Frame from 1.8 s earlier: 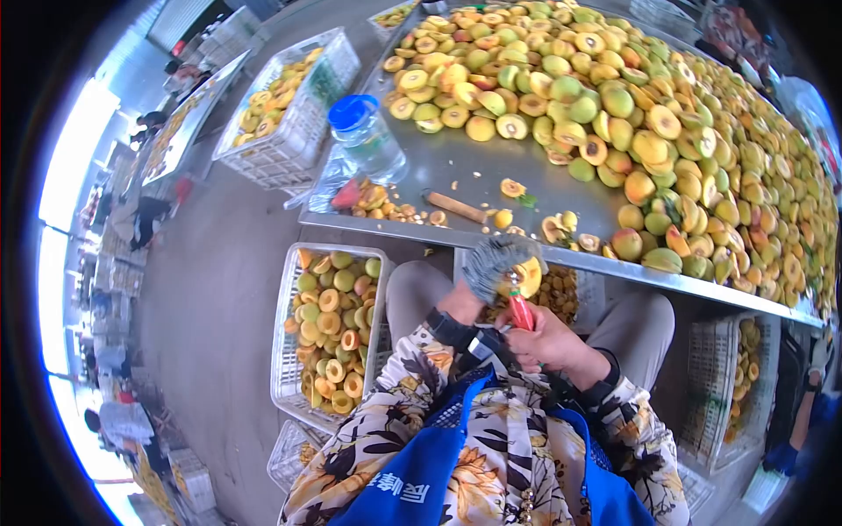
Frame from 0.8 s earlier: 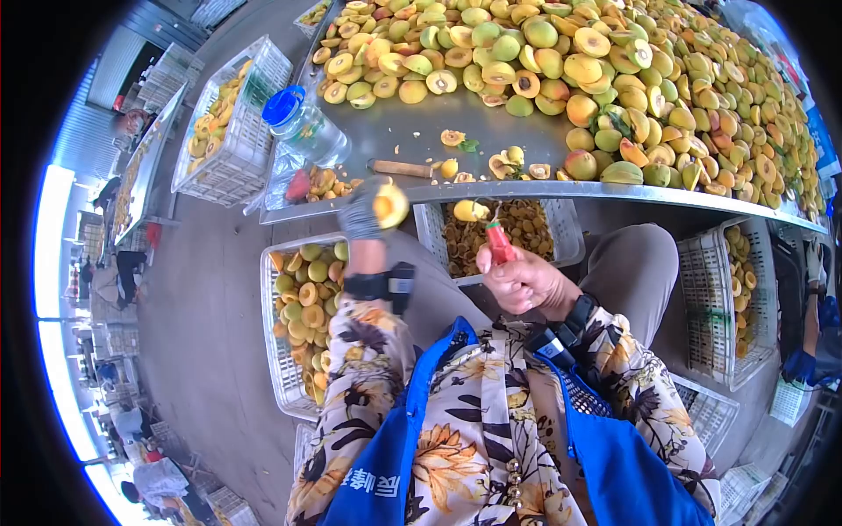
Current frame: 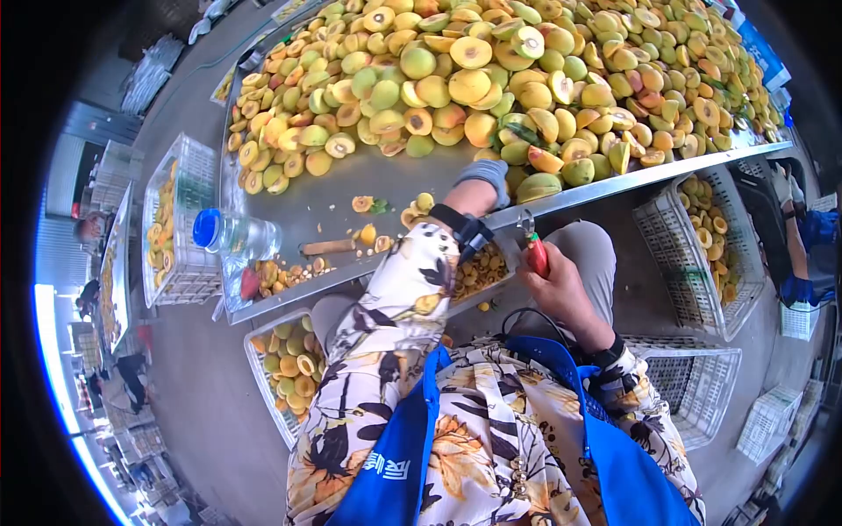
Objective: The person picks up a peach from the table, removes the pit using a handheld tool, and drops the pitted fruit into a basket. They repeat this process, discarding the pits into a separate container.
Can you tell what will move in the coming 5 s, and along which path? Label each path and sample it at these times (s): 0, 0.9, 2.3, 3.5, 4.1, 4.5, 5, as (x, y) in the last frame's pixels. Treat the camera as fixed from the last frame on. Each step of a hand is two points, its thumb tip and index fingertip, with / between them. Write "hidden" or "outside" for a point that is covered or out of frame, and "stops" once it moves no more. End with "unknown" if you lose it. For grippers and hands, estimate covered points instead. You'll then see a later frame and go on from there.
red-handled pitting tool: (535, 251) (411, 218) (394, 294) (411, 216) (404, 260) (408, 275) (393, 281)
peach half: (487, 158) (386, 230) (303, 283) hidden hidden hidden hidden
peach half: hidden hidden hidden (386, 233) (382, 241) (386, 250) (362, 265)
left hand: (510, 200)/(502, 170) (359, 226)/(378, 209) (320, 289)/(294, 269) (368, 223)/(373, 211) (359, 240)/(356, 223) (362, 234)/(374, 225) (346, 246)/(351, 236)
right hand: (525, 272)/(530, 257) (387, 231)/(391, 238) (406, 320)/(403, 315) (385, 239)/(400, 218) (402, 278)/(412, 259) (411, 290)/(415, 275) (395, 300)/(391, 283)

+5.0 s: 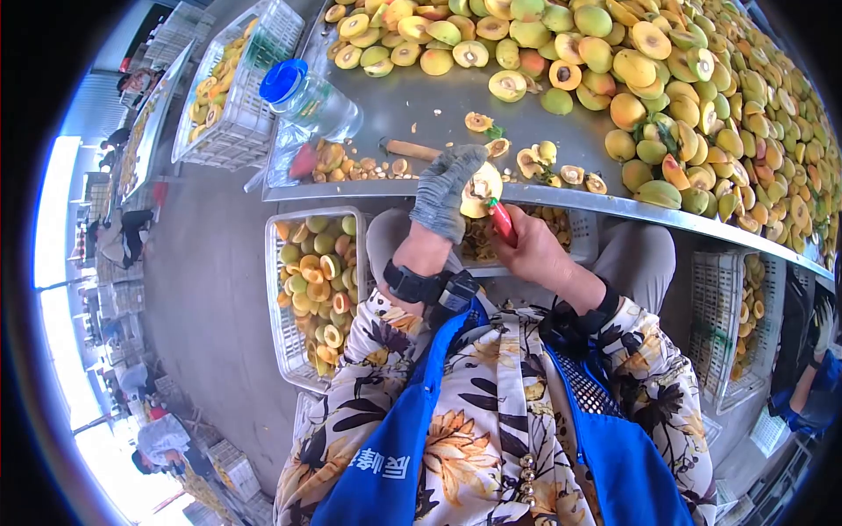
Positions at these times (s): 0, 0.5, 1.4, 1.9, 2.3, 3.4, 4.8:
red-handled pitting tool: (501, 220) (492, 230) (486, 217) (486, 233) (477, 232) (464, 233) (473, 219)
peach half: (480, 189) (480, 195) (466, 184) (469, 201) (464, 195) (451, 197) (446, 187)
left hand: (471, 159)/(479, 152) (478, 161)/(487, 157) (455, 160)/(467, 152) (461, 174)/(470, 168) (457, 175)/(461, 164) (433, 162)/(447, 162) (433, 150)/(450, 153)
right hand: (496, 243)/(496, 222) (491, 252)/(487, 240) (481, 250)/(478, 236) (490, 252)/(489, 232) (473, 263)/(473, 254) (471, 256)/(467, 244) (459, 246)/(469, 225)

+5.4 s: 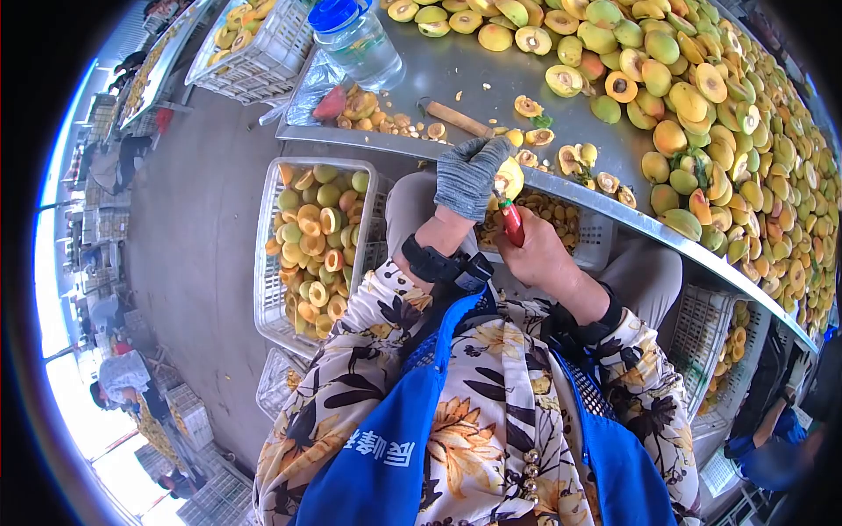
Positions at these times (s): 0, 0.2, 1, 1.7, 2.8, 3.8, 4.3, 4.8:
red-handled pitting tool: (510, 220) (512, 224) (502, 220) (498, 220) (504, 221) (498, 227) (507, 219) (534, 226)
peach half: (507, 180) (505, 186) (498, 186) (498, 188) (497, 191) (496, 192) (497, 172) (383, 196)
left hand: (507, 148)/(509, 142) (506, 150)/(511, 146) (494, 163)/(505, 150) (492, 166)/(504, 155) (495, 163)/(499, 157) (486, 166)/(491, 154) (472, 136)/(485, 141) (344, 171)/(372, 172)
right hand: (500, 237)/(505, 230) (500, 239)/(506, 234) (490, 241)/(491, 239) (486, 244)/(488, 236) (500, 232)/(514, 229) (486, 255)/(490, 252) (487, 248)/(487, 245) (520, 241)/(531, 220)

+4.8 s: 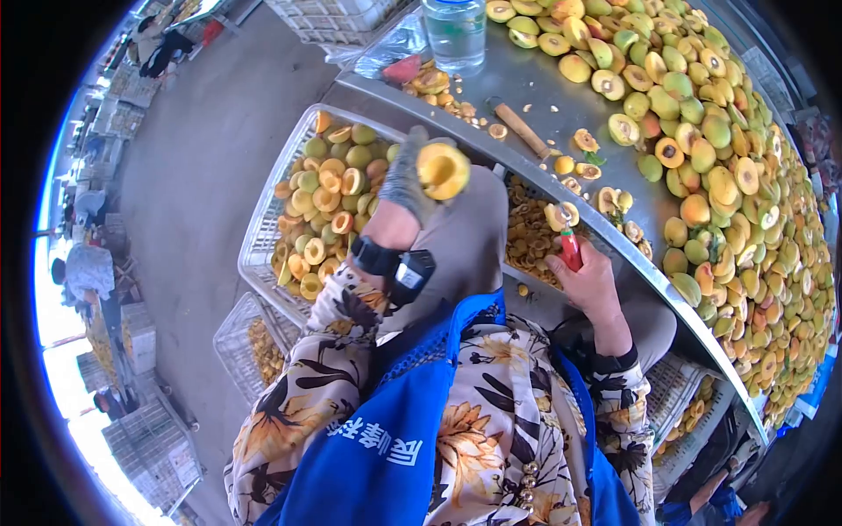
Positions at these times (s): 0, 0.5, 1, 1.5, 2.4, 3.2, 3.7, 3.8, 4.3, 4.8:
red-handled pitting tool: (570, 247) (554, 249) (587, 250) (625, 273) (622, 231) (591, 247) (570, 256) (575, 251) (583, 246) (587, 249)
peach half: (624, 129) (624, 129) (624, 129) (632, 130) (594, 202) (597, 210) (577, 218) (584, 216) (597, 208) (606, 215)
left hand: (414, 132)/(439, 145) (514, 220)/(513, 189) (585, 227)/(588, 208) (632, 151)/(629, 114) (588, 160)/(604, 175) (594, 190)/(601, 180) (595, 193)/(599, 199) (598, 187)/(602, 188) (592, 210)/(606, 183) (602, 190)/(610, 188)
right hand: (554, 257)/(567, 242) (548, 261)/(561, 249) (588, 269)/(600, 258) (612, 279)/(630, 264) (604, 235)/(615, 228) (583, 258)/(597, 247) (566, 273)/(578, 264) (568, 269)/(579, 257) (571, 257)/(586, 246) (576, 260)/(589, 252)

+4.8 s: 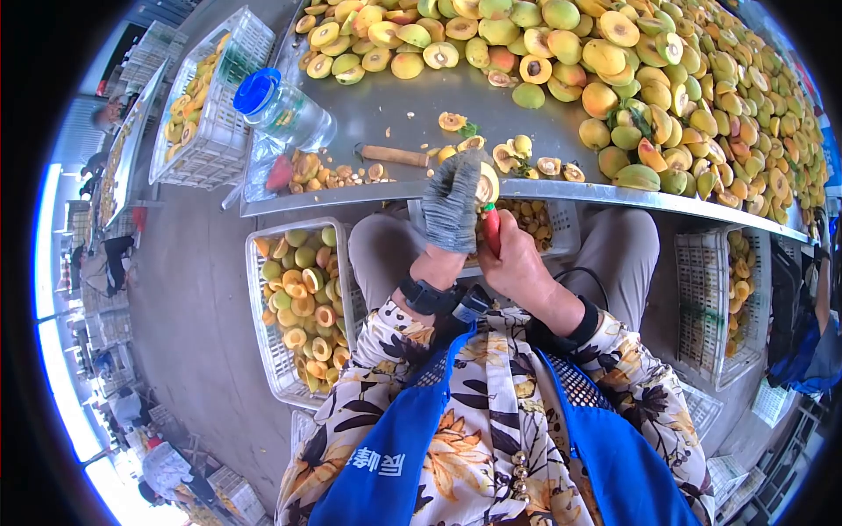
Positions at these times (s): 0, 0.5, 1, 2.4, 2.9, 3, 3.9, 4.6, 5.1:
red-handled pitting tool: (491, 225) (497, 220) (489, 231) (478, 241) (484, 237) (482, 241) (482, 240) (498, 243) (545, 240)
peach half: (484, 184) (472, 183) (483, 191) (472, 196) (476, 204) (477, 208) (475, 202) hidden hidden
left hand: (461, 168)/(473, 158) (451, 169)/(455, 155) (471, 170)/(478, 161) (463, 174)/(476, 167) (475, 183)/(481, 176) (472, 184)/(484, 182) (469, 185)/(474, 167) (292, 238)/(285, 232) (487, 60)/(463, 37)
right hand: (486, 243)/(495, 226) (490, 237)/(499, 221) (482, 252)/(491, 236) (475, 280)/(456, 265) (482, 252)/(486, 243) (476, 269)/(476, 265) (466, 273)/(464, 270) (501, 260)/(504, 243) (542, 254)/(542, 232)

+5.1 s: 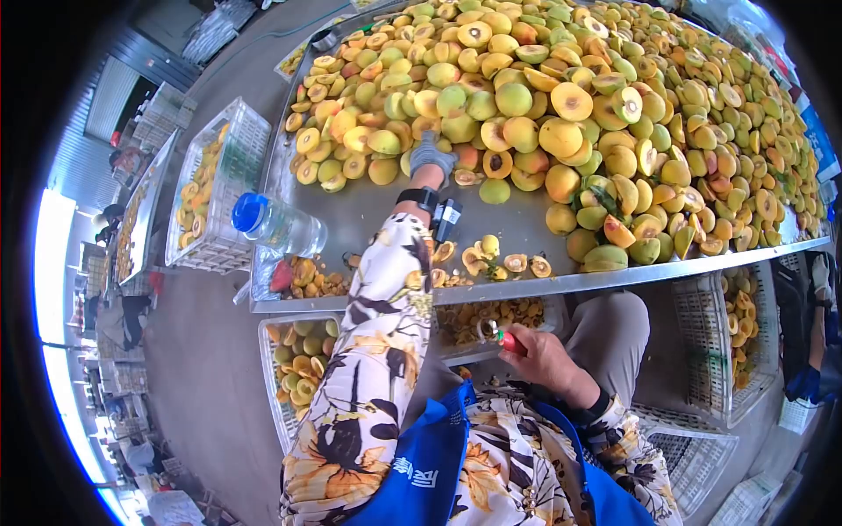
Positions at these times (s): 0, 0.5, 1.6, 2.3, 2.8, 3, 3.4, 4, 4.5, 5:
red-handled pitting tool: (507, 341) (499, 269) (473, 337) (473, 339) (465, 343) (457, 348) (452, 350) (464, 338) (452, 356) (459, 347)
peach half: (413, 160) (470, 274) (457, 305) (458, 308) (456, 305) (452, 315) (442, 312) (415, 338) (418, 347) (408, 345)
left hand: (453, 158)/(430, 136) (464, 288)/(461, 256) (437, 288)/(440, 274) (440, 288)/(447, 276) (445, 289)/(453, 284) (441, 288)/(452, 293) (416, 283)/(439, 287) (420, 344)/(418, 318) (419, 350)/(417, 328) (409, 349)/(404, 330)
right hand: (503, 354)/(503, 334) (471, 288)/(483, 265) (477, 354)/(482, 343) (478, 353)/(483, 342) (464, 372)/(461, 362) (456, 378)/(451, 367) (457, 372)/(443, 368) (466, 355)/(464, 353) (449, 368)/(468, 357) (461, 356)/(479, 349)

